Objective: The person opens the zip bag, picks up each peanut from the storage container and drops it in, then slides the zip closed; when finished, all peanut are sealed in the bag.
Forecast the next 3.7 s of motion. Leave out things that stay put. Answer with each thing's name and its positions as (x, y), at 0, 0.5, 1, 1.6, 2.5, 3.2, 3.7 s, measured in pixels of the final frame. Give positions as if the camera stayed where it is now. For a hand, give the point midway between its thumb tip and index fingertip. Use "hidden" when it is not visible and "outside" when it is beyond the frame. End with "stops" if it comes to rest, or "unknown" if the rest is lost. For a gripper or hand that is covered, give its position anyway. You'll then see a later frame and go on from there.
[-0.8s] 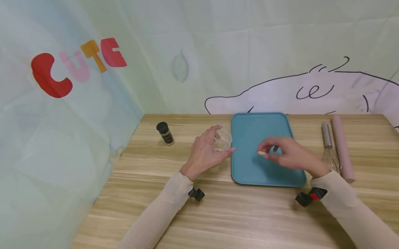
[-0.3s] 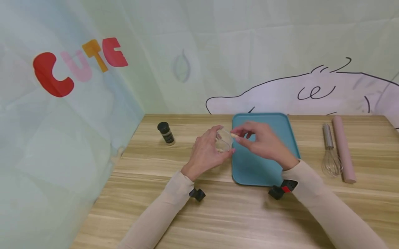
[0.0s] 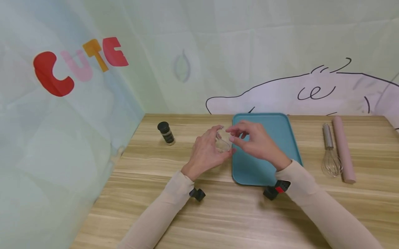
clear zip bag: (223, 141) (224, 142) (224, 140) (230, 146) (246, 154) (246, 156) (222, 152)
left hand: (221, 138) (221, 137) (220, 135) (220, 133) (241, 142) (220, 143) (199, 142)
right hand: (221, 135) (224, 148) (227, 143) (237, 136) (247, 143) (252, 144) (230, 143)

